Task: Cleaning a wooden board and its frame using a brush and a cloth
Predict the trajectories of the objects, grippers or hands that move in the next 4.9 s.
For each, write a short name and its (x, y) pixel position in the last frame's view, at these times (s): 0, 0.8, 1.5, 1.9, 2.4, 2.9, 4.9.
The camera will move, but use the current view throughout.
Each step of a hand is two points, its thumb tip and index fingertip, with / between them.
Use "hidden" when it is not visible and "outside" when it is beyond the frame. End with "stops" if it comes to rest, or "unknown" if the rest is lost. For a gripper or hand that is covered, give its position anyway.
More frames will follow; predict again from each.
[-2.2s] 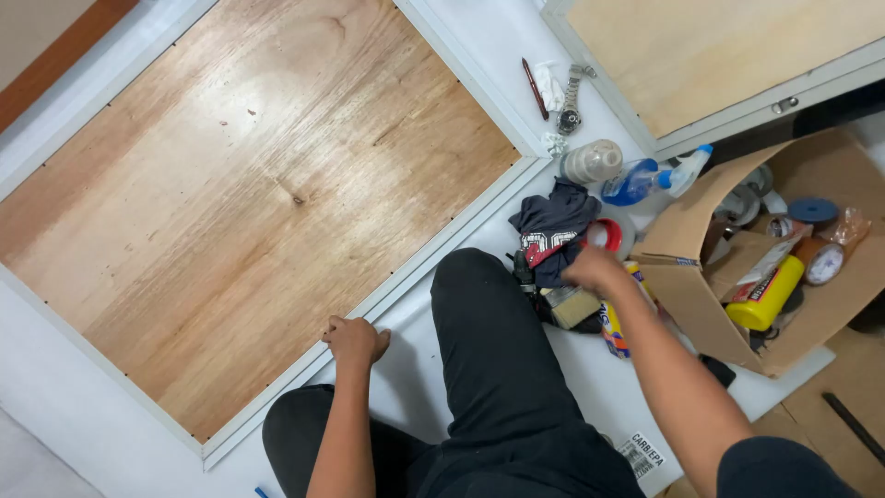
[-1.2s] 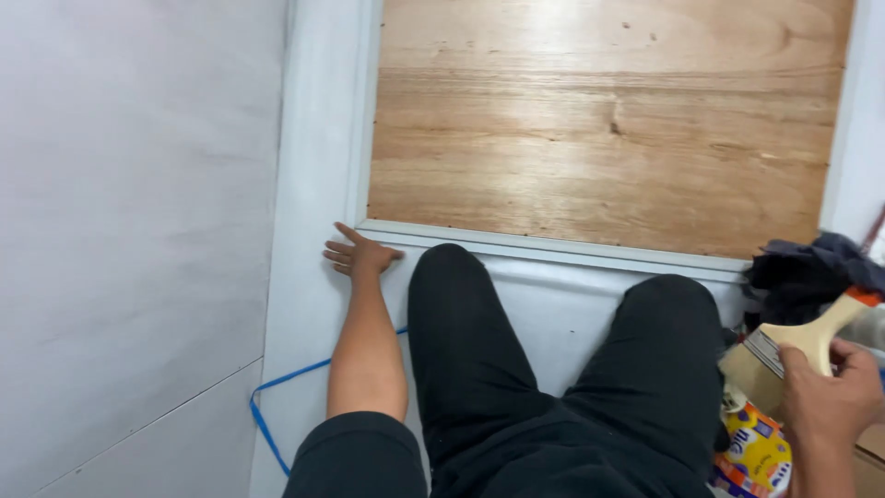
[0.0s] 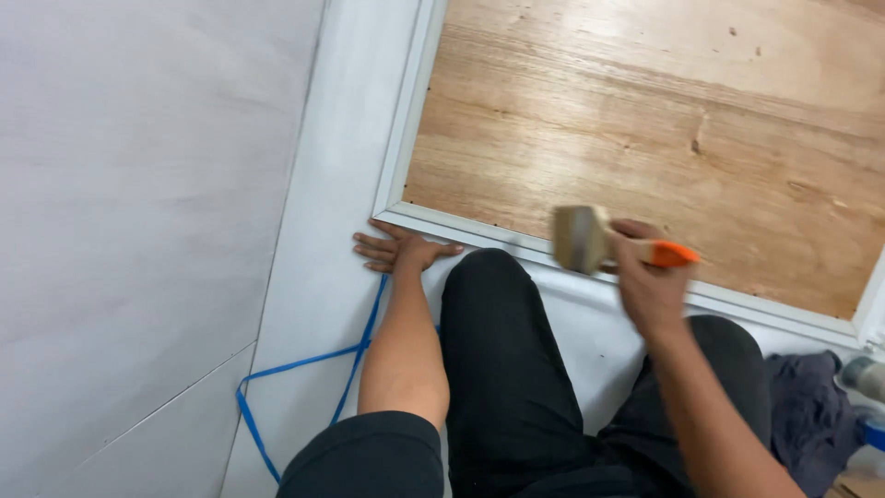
paintbrush with orange-tipped handle: (615, 245) (764, 274) outside (601, 227) (822, 272) (425, 197) (504, 53)
left hand: (463, 249)/(366, 221) (475, 241)/(381, 214) (591, 258)/(564, 196) (564, 255)/(553, 206) (482, 210)/(408, 166) (416, 135)/(348, 110) (427, 59)/(344, 111)
right hand: (606, 239)/(614, 224) (776, 277)/(777, 265) outside (579, 246)/(583, 226) (834, 278)/(845, 263) (428, 216)/(422, 201) (512, 63)/(500, 65)

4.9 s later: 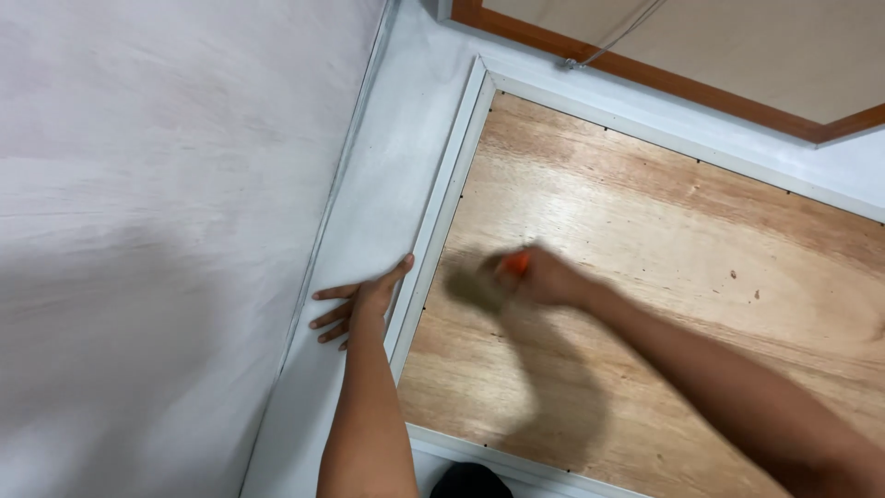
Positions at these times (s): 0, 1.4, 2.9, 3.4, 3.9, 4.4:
paintbrush with orange-tipped handle: (495, 271) (557, 455) (651, 416) outside outside outside
left hand: (411, 253)/(315, 295) (521, 273)/(489, 213) (641, 349)/(597, 258) (720, 353)/(719, 282) (743, 358)/(731, 284) (730, 364)/(746, 293)
right hand: (502, 286)/(490, 280) (566, 463)/(554, 458) (671, 437)/(650, 421) outside outside outside

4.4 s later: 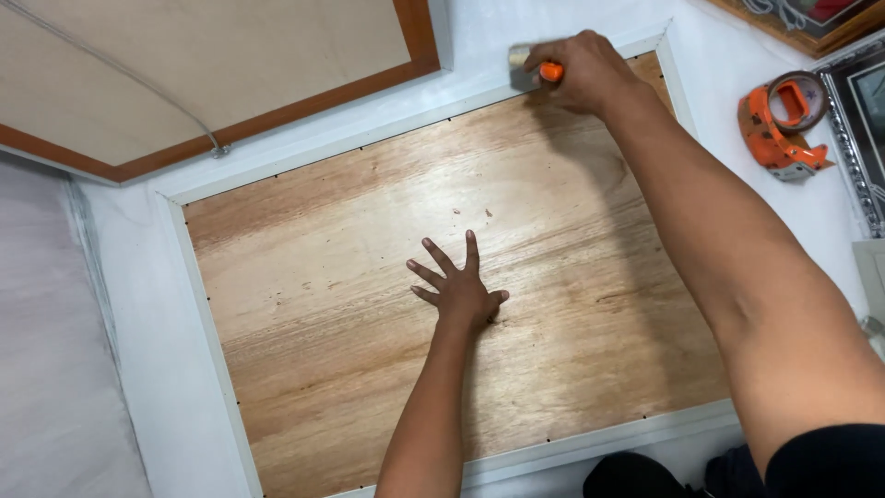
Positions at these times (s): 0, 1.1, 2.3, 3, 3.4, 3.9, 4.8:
paintbrush with orange-tipped handle: (534, 66) (636, 235) (818, 326) outside outside outside outside
left hand: (502, 295)/(469, 234) (564, 292)/(541, 206) (565, 305)/(541, 223) (523, 458)/(497, 397) outside/(494, 494) (536, 489)/(453, 482) outside
right hand: (542, 115)/(526, 84) (638, 271)/(628, 257) (803, 357)/(790, 338) outside/(747, 492) outside outside (759, 454)/(774, 434)

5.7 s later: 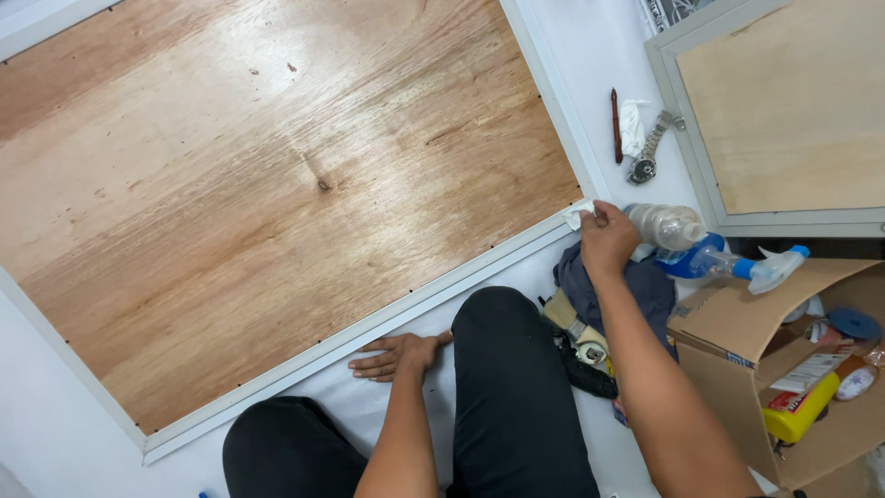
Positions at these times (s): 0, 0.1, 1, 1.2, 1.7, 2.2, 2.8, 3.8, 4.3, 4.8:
small crumpled white wiping cloth: (578, 214) (581, 213) (524, 247) (570, 212) (529, 246) (576, 207) (445, 280) (394, 323) (400, 298) (355, 334)
left hand: (451, 345)/(371, 345) (451, 343)/(369, 343) (455, 344)/(370, 343) (458, 344)/(369, 344) (454, 341)/(369, 340) (457, 343)/(369, 347) (450, 333)/(357, 352) (403, 338)/(357, 352) (215, 429)/(135, 454) (211, 432)/(132, 489)
right hand: (586, 212)/(601, 200) (586, 210)/(596, 203) (532, 238)/(533, 247) (570, 217)/(566, 218) (535, 238)/(534, 240) (578, 212)/(580, 214) (461, 273)/(462, 275) (405, 312)/(408, 312) (407, 297)/(412, 298) (360, 331)/(364, 328)

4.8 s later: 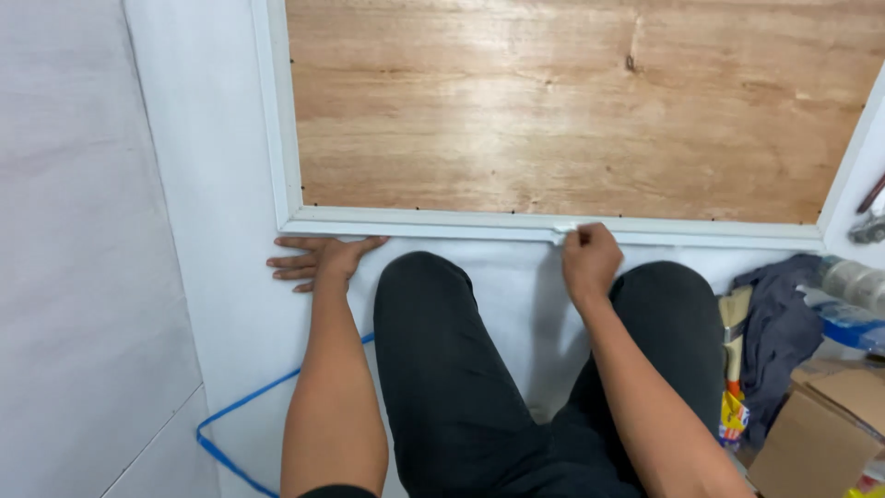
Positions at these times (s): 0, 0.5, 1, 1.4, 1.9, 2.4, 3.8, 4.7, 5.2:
small crumpled white wiping cloth: (564, 232) (485, 231) (475, 225) (412, 212) (365, 227) (287, 231) (270, 196) (267, 143) (272, 195)
left hand: (387, 234)/(279, 238) (387, 236)/(276, 241) (387, 236)/(276, 241) (385, 234)/(272, 243) (377, 231)/(270, 242) (314, 230)/(259, 248) (358, 233)/(264, 246) (350, 241)/(255, 249) (361, 243)/(263, 255)
right hand: (573, 232)/(575, 232) (496, 227)/(497, 230) (493, 223)/(494, 223) (426, 212)/(427, 213) (371, 238)/(373, 234) (306, 243)/(307, 236) (280, 199)/(283, 196) (273, 153)/(277, 150) (285, 198)/(286, 199)

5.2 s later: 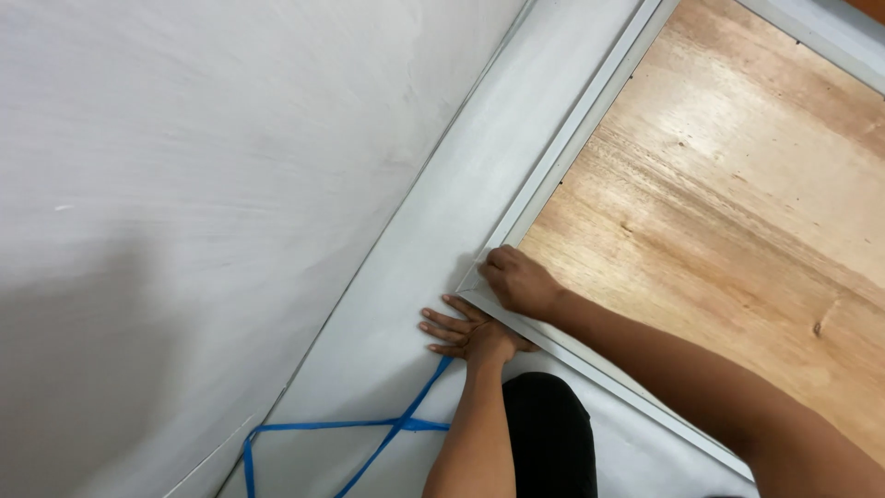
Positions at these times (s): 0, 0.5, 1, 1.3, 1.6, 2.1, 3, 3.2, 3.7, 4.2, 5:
small crumpled white wiping cloth: (483, 259) (533, 207) (602, 137) (584, 154) (582, 160) (626, 76) outside (721, 4) (710, 4) (869, 135) outside
left hand: (525, 342)/(439, 296) (514, 304)/(459, 277) (570, 118)/(474, 181) (598, 91)/(487, 148) (597, 92)/(486, 144) (595, 90)/(487, 139) (583, 101)/(476, 146) (587, 95)/(478, 143) (594, 98)/(482, 132) (605, 77)/(498, 117) (651, 59)/(533, 93)
right hand: (492, 268)/(489, 268) (535, 228)/(530, 218) (595, 164)/(594, 163) (594, 165)/(592, 159) (583, 178)/(581, 175) (626, 95)/(620, 97) outside (728, 20)/(730, 17) (708, 29)/(710, 20) (865, 140)/(870, 137) outside

